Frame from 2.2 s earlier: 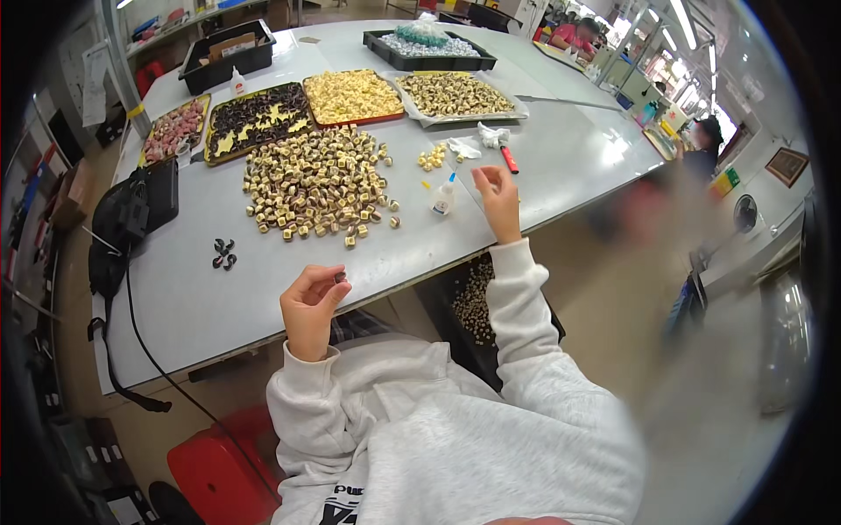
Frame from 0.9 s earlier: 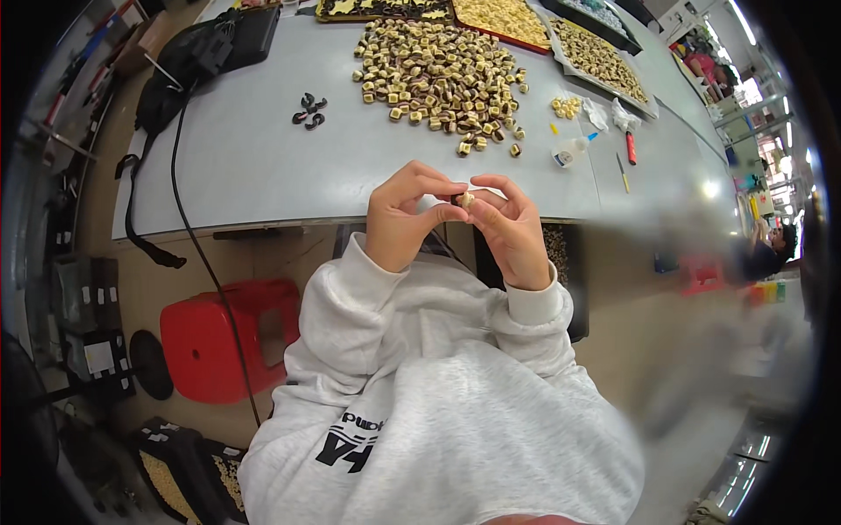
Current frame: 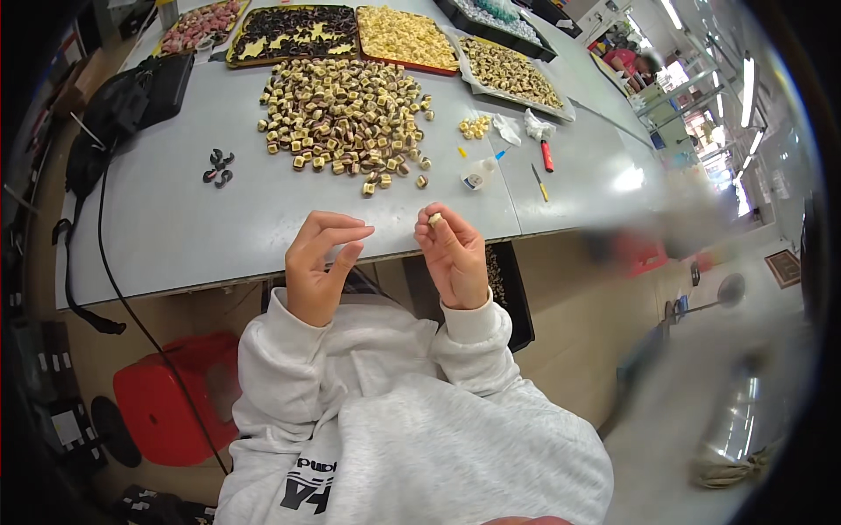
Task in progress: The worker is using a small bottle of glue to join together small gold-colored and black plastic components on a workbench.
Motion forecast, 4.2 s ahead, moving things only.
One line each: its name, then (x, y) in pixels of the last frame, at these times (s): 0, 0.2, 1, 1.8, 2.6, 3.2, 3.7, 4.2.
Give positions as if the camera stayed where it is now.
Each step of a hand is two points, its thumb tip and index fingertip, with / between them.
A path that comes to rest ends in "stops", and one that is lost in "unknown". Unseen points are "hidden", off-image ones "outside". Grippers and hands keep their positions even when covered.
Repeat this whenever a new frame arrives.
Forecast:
black C-shaped plastic piece: (432, 223) (428, 219) (407, 139) hidden hidden hidden hidden hidden
small pale gold plastic piece: (435, 218) (432, 215) (412, 135) hidden hidden hidden hidden hidden
left hand: (363, 245)/(369, 229) (359, 238)/(366, 227) (361, 236)/(368, 227) (227, 174)/(214, 168) (223, 181)/(211, 197) (205, 186)/(196, 190) (201, 195)/(195, 196) (203, 196)/(199, 190)
right hand: (441, 224)/(424, 204) (437, 222)/(426, 200) (419, 139)/(414, 119) (500, 178)/(507, 171) (485, 191)/(496, 187) (489, 197)/(501, 194) stops

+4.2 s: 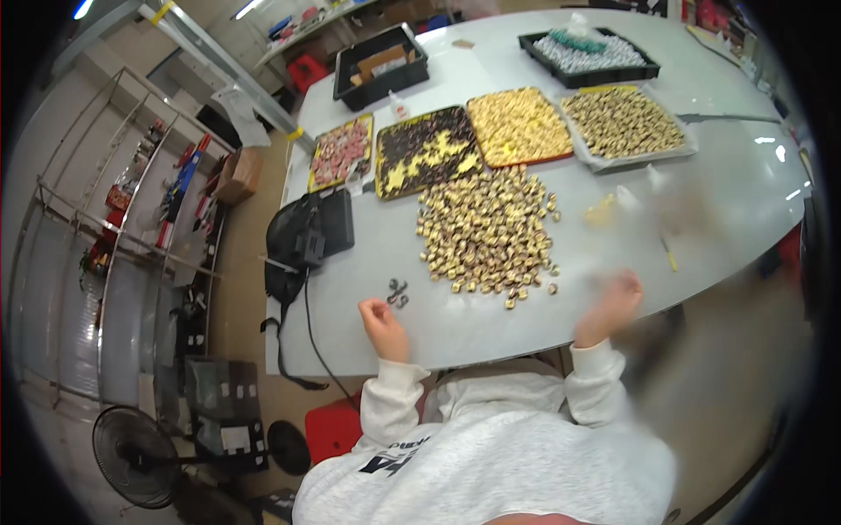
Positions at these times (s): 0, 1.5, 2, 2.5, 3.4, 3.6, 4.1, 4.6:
small glue bottle with blue nozzle: hidden (596, 270) (610, 271) (622, 265) (534, 197) (530, 212) (532, 239) (531, 244)
black C-shaped plastic piece: hidden hidden hidden (460, 295) (500, 286) (511, 301) (503, 297) (504, 299)
left hand: (385, 307)/(381, 305) (392, 305)/(386, 299) (380, 296)/(375, 290) (462, 301)/(457, 288) (498, 294)/(497, 277) (508, 311)/(508, 293) stops
right hand: (615, 281)/(625, 275) (589, 274)/(607, 261) (602, 274)/(614, 268) (620, 272)/(624, 260) (542, 177)/(525, 187) (550, 190)/(524, 194) (544, 220)/(528, 225) (533, 229)/(525, 234)

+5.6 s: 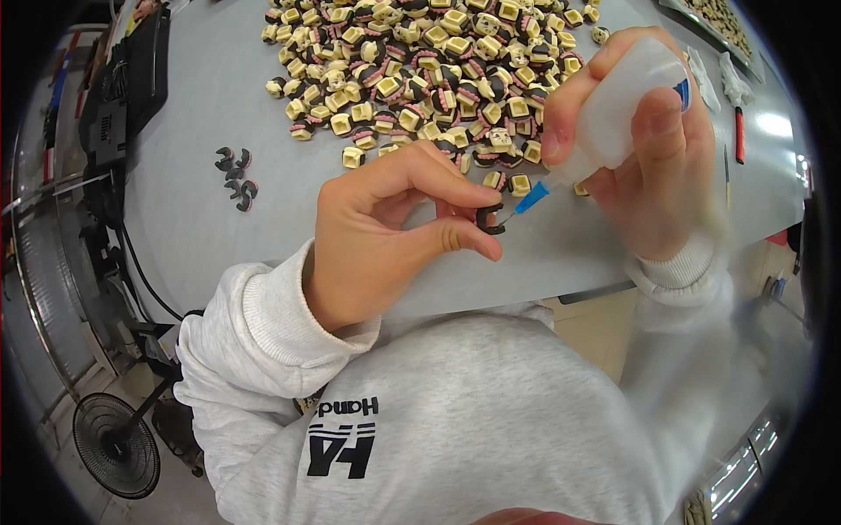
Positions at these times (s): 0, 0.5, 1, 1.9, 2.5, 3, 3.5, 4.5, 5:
small glue bottle with blue nozzle: (618, 112) (623, 110) (621, 102) (708, 43) (654, 128) (646, 129) stops
black C-shaped plastic piece: (486, 217) (487, 218) (489, 215) (488, 197) (460, 140) (453, 116) (449, 118) (447, 117) (441, 110)

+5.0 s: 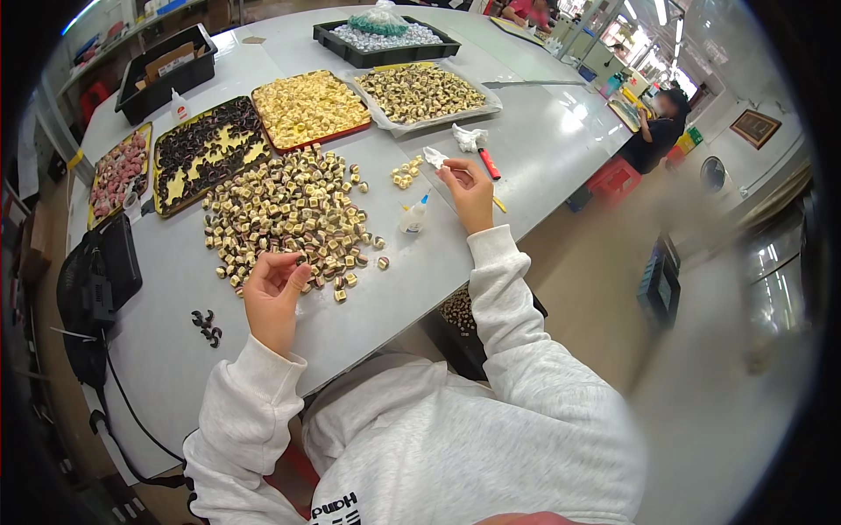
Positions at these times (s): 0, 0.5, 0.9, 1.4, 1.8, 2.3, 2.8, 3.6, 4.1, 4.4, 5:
black C-shaped plastic piece: (301, 260) (302, 262) (304, 262) (305, 264) (305, 263) (305, 261) (320, 271) (331, 288) (355, 274) (370, 277) hidden
small pale gold plastic piece: (443, 167) (441, 168) (442, 167) (442, 166) (442, 167) (443, 166) (404, 254) (338, 289) (361, 271) (375, 274) hidden
right hand: (443, 172)/(445, 165) (440, 174)/(443, 165) (441, 173)/(445, 165) (441, 174)/(445, 166) (441, 172)/(445, 165) (444, 171)/(448, 164) (415, 250)/(416, 235) (347, 289)/(336, 270) (365, 272)/(350, 261) (379, 276)/(364, 266) (429, 309)/(415, 305)

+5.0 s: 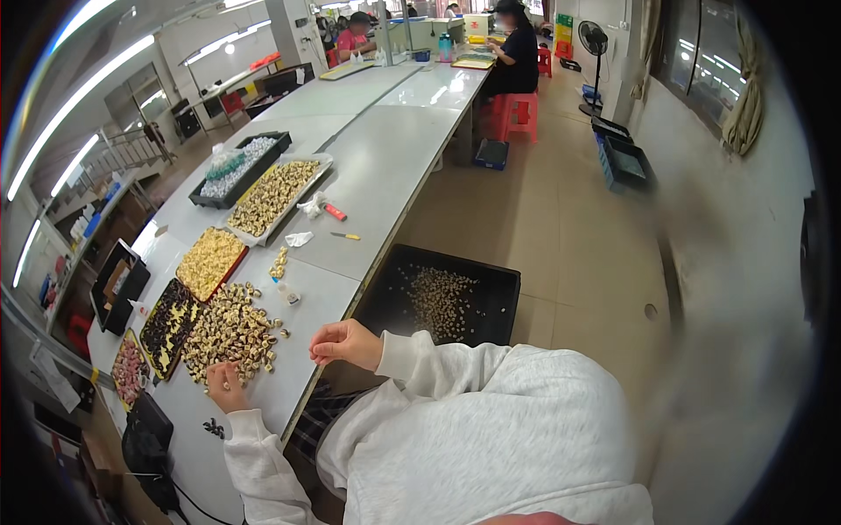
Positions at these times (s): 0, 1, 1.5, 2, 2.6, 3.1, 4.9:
small glue bottle with blue nozzle: (289, 294) (289, 294) (289, 294) (289, 294) (289, 294) (281, 333) (281, 350)
black C-shaped plastic piece: hidden hidden hidden (221, 441) (230, 435) (267, 403) (278, 395)
left hand: (229, 365)/(235, 368) (228, 435)/(216, 432) (227, 437)/(220, 435) (226, 445)/(219, 443) (234, 437)/(226, 435) (270, 407)/(251, 398) (282, 398)/(263, 388)
right hand: (315, 348)/(309, 350) (290, 343)/(275, 335) (290, 317)/(280, 303) (303, 283)/(307, 260) (289, 296)/(292, 276) (278, 320)/(273, 324) (267, 343)/(272, 347)

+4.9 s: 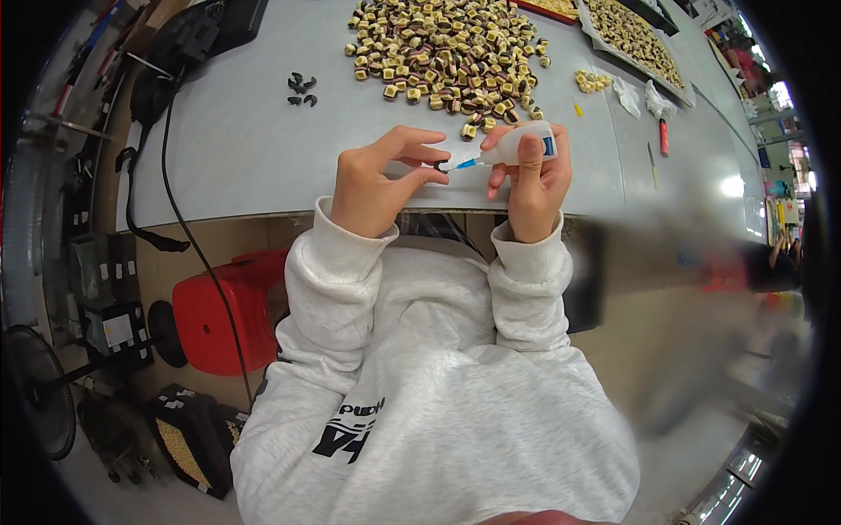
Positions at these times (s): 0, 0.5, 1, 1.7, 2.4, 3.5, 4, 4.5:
small glue bottle with blue nozzle: (518, 146) (520, 146) (523, 145) (582, 129) (563, 124) stops
black C-shaped plastic piece: (440, 167) (443, 168) (446, 167) (420, 157) (415, 150) stops
left hand: (437, 173)/(438, 138) (441, 175)/(440, 142) (444, 176)/(441, 143) (418, 166)/(414, 127) (415, 159)/(411, 123) (412, 162)/(406, 127) stops
right hand: (537, 132)/(518, 131) (540, 132)/(521, 128) (541, 132)/(524, 128) (575, 132)/(597, 123) (584, 79)/(589, 71) (573, 88)/(580, 81) (570, 95)/(578, 87) (578, 86)/(588, 83)

